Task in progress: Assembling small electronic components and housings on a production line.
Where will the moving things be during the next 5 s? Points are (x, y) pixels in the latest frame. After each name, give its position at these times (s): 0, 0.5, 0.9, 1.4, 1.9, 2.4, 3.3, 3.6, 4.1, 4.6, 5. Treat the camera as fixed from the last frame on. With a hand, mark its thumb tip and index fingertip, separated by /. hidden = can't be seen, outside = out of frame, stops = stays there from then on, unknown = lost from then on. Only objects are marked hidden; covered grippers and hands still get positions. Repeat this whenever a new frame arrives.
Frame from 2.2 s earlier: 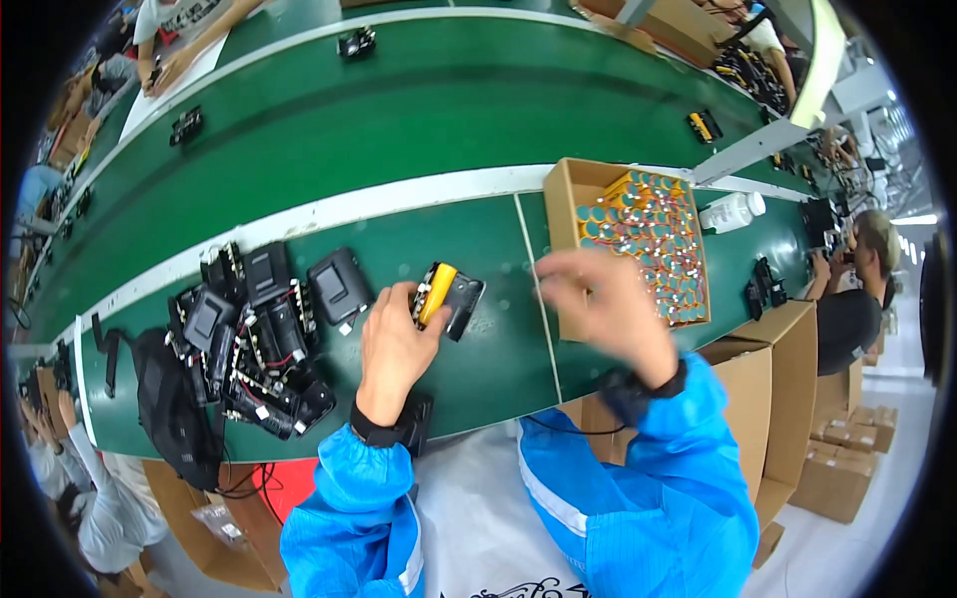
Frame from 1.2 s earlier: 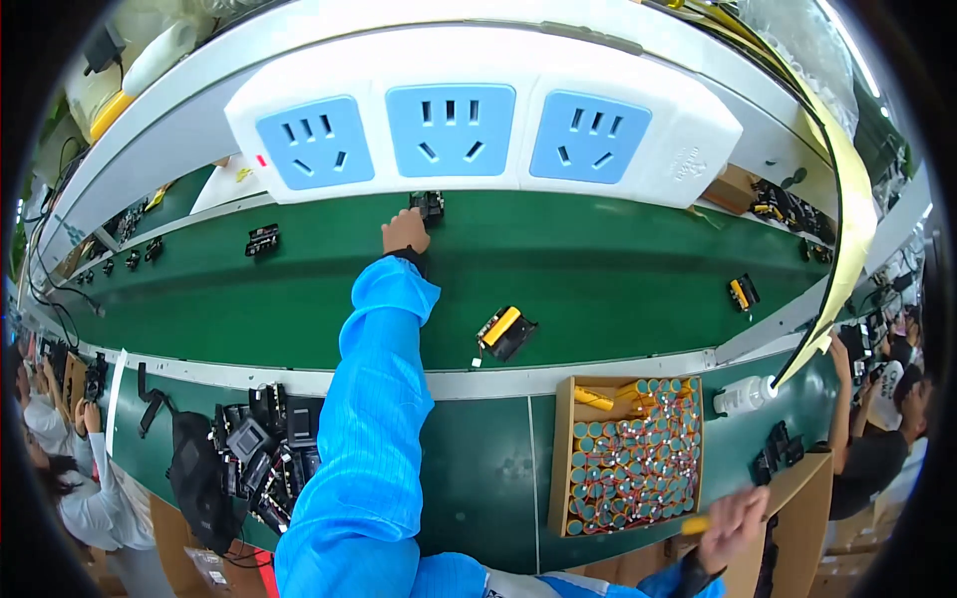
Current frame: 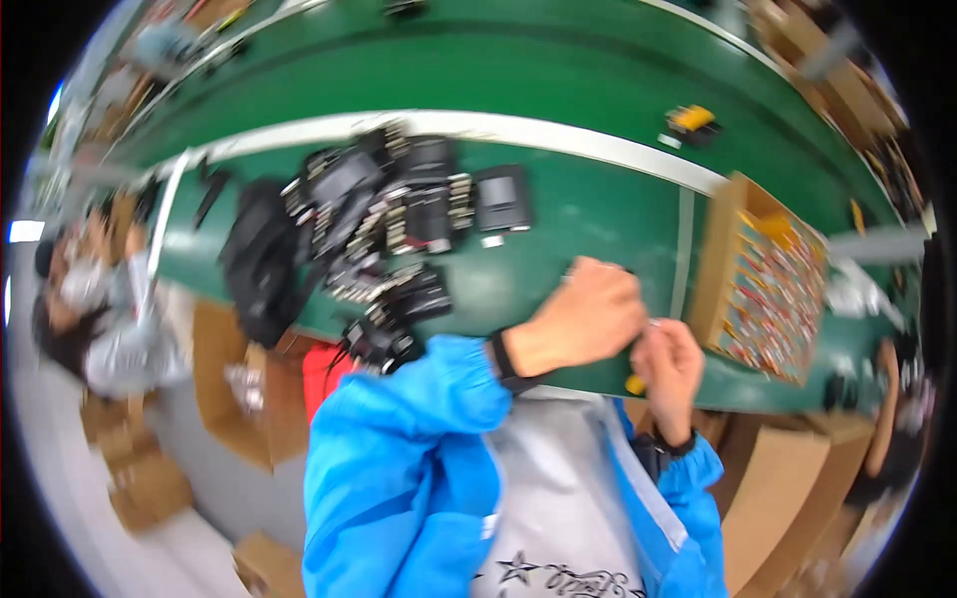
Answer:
black plastic housing: (616, 269) (597, 306) (597, 306) (597, 306) (598, 293) (598, 279) (598, 272) (599, 270) (591, 270) (592, 255) (589, 256)
yellow cylindrical battery: (637, 383) (660, 388) (652, 385) (640, 380) (611, 361) (599, 350) (605, 348) (610, 314) (636, 268) (616, 265) (601, 259)
left hand: (634, 330)/(623, 325) (644, 372)/(630, 368) (645, 399)/(636, 387) (572, 408)/(580, 384) (583, 301)/(591, 259) (584, 293)/(590, 251) (583, 293)/(587, 253) (581, 281)/(575, 239) (581, 279)/(570, 241) (580, 279)/(570, 241) (556, 292)/(572, 256)
right hand: (653, 332)/(648, 326) (669, 331)/(663, 334) (670, 328)/(667, 328) (653, 327)/(652, 325) (627, 315)/(615, 316) (597, 280)/(593, 279) (592, 277)/(589, 273) (621, 303)/(622, 296) (638, 281)/(636, 255) (594, 288)/(609, 258) (579, 284)/(587, 251)

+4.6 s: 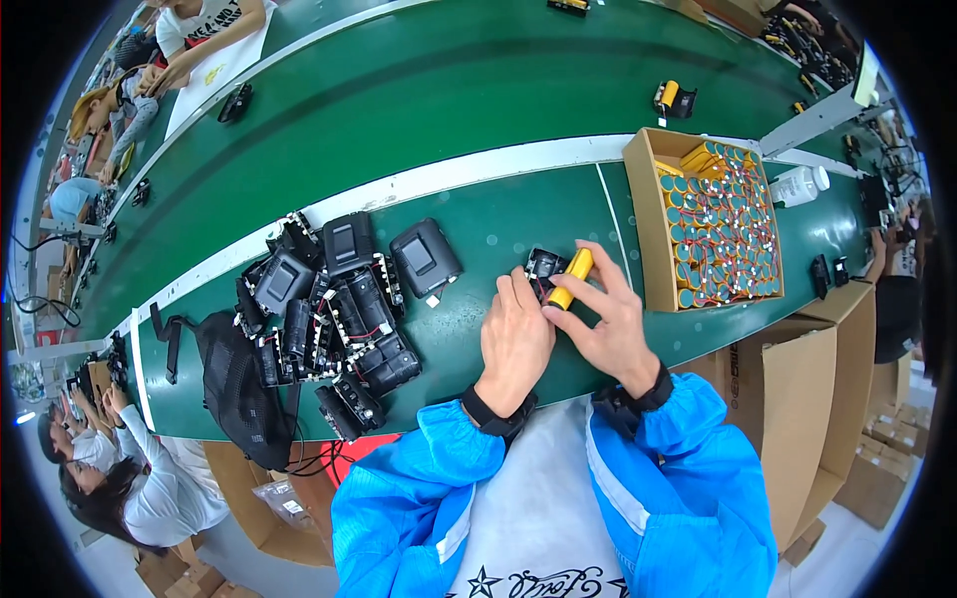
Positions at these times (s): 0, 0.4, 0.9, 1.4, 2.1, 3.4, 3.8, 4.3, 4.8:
black plastic housing: (544, 275) (541, 280) (538, 281) (526, 277) (486, 149) (526, 102) stops
yellow cylindrical battery: (570, 280) (553, 279) (544, 281) (531, 275) (472, 137) (513, 103) stops
black plastic housing: (350, 407) (350, 407) (350, 407) (350, 407) hidden (361, 429) (331, 425) (566, 322) (577, 305)
yellow cylindrical battery: hidden hidden hidden hidden (694, 160) (669, 381) (651, 380) (631, 374) (631, 361)
left hand: (541, 302)/(518, 272) (522, 326)/(525, 288) (504, 322)/(517, 291) (534, 295)/(521, 262) (481, 155)/(454, 154) (399, 451)/(319, 414) (359, 440)/(292, 417) (544, 343)/(584, 301) (565, 319)/(546, 261)
right hand: (556, 309)/(560, 277) (541, 310)/(536, 278) (529, 314)/(544, 266) (535, 307)/(552, 248) (702, 168)/(711, 163) (706, 319)/(694, 329) (676, 318)/(657, 321) (647, 320)/(635, 322) (630, 316)/(620, 321)

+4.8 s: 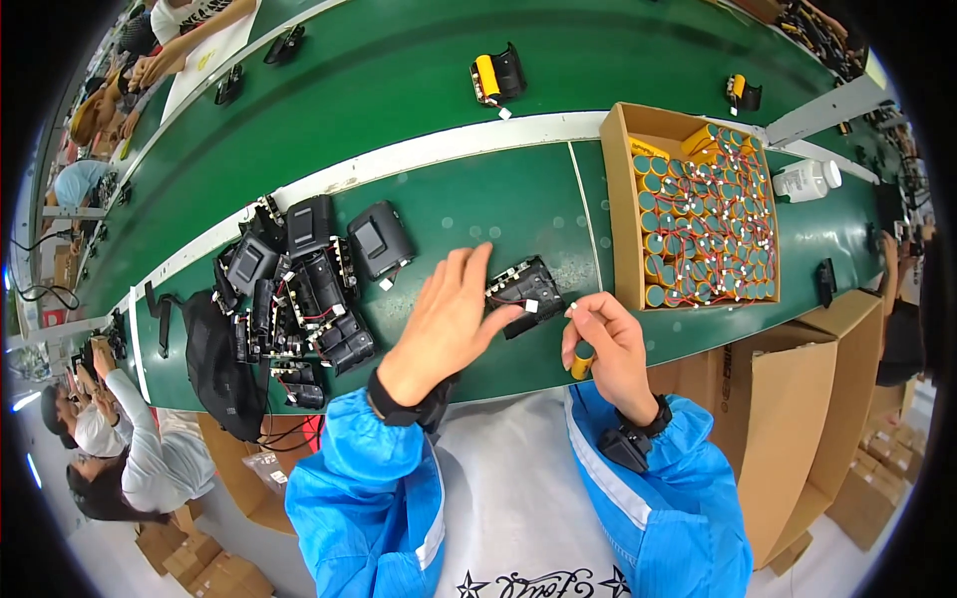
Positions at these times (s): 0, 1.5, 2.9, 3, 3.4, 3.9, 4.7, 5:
black plastic housing: (525, 295) (523, 289) (516, 283) (518, 281) (517, 283) (500, 278) (476, 275) (467, 278)
yellow cylindrical battery: (582, 360) (519, 340) (531, 341) (537, 340) (522, 327) (535, 283) (479, 285) (476, 280)
left hand: (512, 309)/(493, 247) (513, 308)/(495, 280) (508, 303)/(498, 285) (519, 300)/(498, 285) (517, 300)/(495, 287) (501, 293)/(474, 274) (477, 315)/(471, 268) (464, 324)/(471, 286)
right hand: (583, 310)/(573, 315) (536, 310)/(527, 317) (524, 281)/(520, 281) (524, 281)/(525, 282) (545, 335)/(551, 317) (559, 289)/(554, 263) (499, 306)/(487, 285) (492, 302)/(497, 263)

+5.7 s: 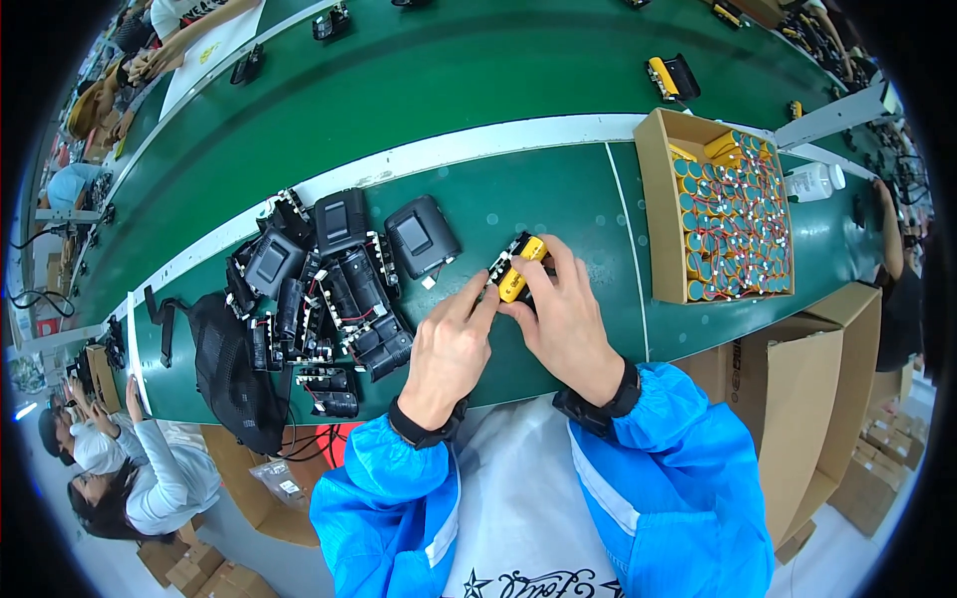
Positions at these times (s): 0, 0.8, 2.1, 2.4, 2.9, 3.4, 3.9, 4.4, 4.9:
black plastic housing: (517, 269) (524, 253) (637, 81) stops
yellow cylindrical battery: (522, 269) (529, 249) (630, 75) stops
black plastic housing: (330, 22) (330, 22) (473, 11) outside (581, 203) (545, 261) (584, 232) (584, 232) (560, 256)
yellow cylindrical battery: hidden hidden (787, 318) (727, 321) (620, 262) (659, 248) (662, 308) (597, 331) (632, 332)
left hand: (474, 322)/(493, 285) (503, 273)/(487, 249) (469, 23)/(467, 14) (473, 13)/(472, 7) (559, 249)/(562, 237) (551, 303)/(548, 287) (591, 292)/(593, 267) (562, 284)/(568, 271) (540, 256)/(562, 217)
right hand: (512, 305)/(517, 262) (514, 297)/(519, 252) (819, 322)/(794, 292) (746, 313)/(706, 296) (592, 259)/(600, 253) (641, 241)/(647, 239) (673, 287)/(644, 291) (586, 302)/(571, 301) (627, 285)/(619, 288)

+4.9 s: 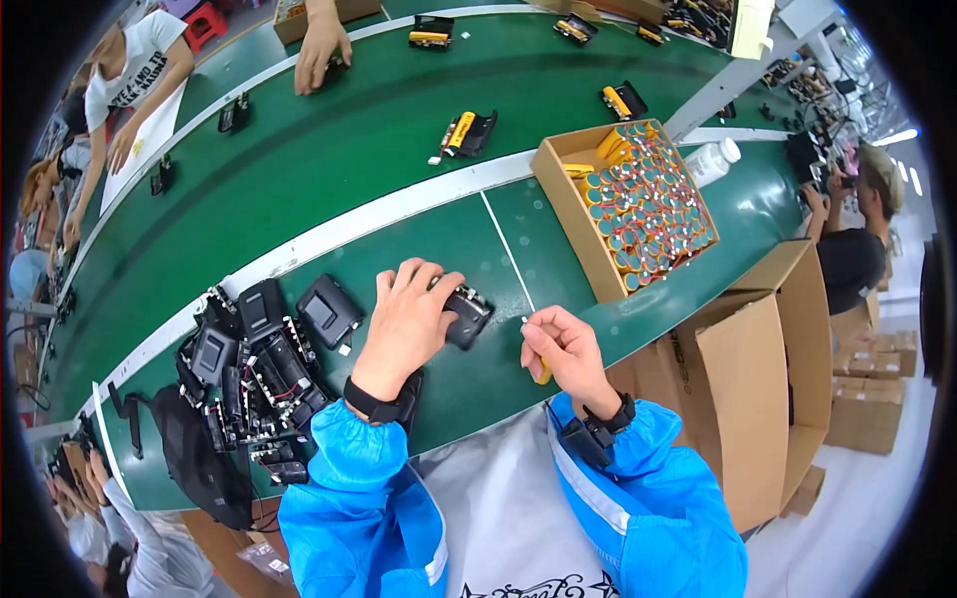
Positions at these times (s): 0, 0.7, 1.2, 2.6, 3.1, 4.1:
black plastic housing: (461, 312) (479, 296) (480, 297) (481, 275) (443, 224) (430, 244)
yellow cylindrical battery: (543, 369) (513, 359) (515, 353) (513, 270) (455, 226) (437, 247)
left hand: (444, 315)/(456, 275) (477, 318)/(456, 285) (475, 318)/(456, 293) (479, 293)/(456, 285) (445, 255)/(423, 239) (435, 288)/(423, 268)
right hand: (529, 326)/(522, 331) (485, 298)/(484, 291) (477, 298)/(473, 295) (497, 293)/(496, 265) (452, 251)/(439, 233) (436, 278)/(423, 247)

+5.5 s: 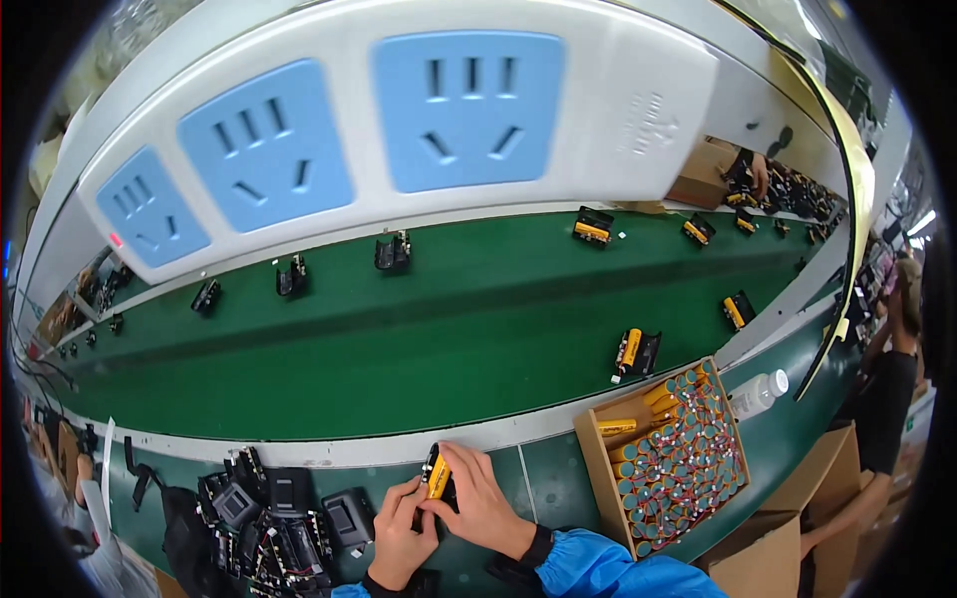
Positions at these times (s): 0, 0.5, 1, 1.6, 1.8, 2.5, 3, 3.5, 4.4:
black plastic housing: (437, 475) (440, 469) (440, 463) (436, 464) (441, 467) (458, 373) (487, 326) stops
yellow cylindrical battery: (438, 475) (439, 472) (441, 465) (438, 464) (444, 464) (446, 364) (478, 326) stops
yellow cylindrical battery: hidden hidden hidden hidden hidden hidden hidden (634, 441) (541, 414)
left hand: (427, 506)/(426, 488) (425, 502)/(419, 484) (425, 493)/(417, 486) (422, 481)/(399, 456) (424, 488)/(399, 463) (425, 381)/(414, 384) (618, 434)/(622, 423) (625, 451)/(628, 438) (566, 381)/(565, 390)
right hand: (427, 501)/(444, 446) (424, 499)/(440, 444) (428, 495)/(439, 443) (427, 501)/(431, 451) (428, 511)/(420, 467) (432, 501)/(433, 487) (425, 519)/(418, 504) (431, 512)/(424, 496) (428, 508)/(420, 489)

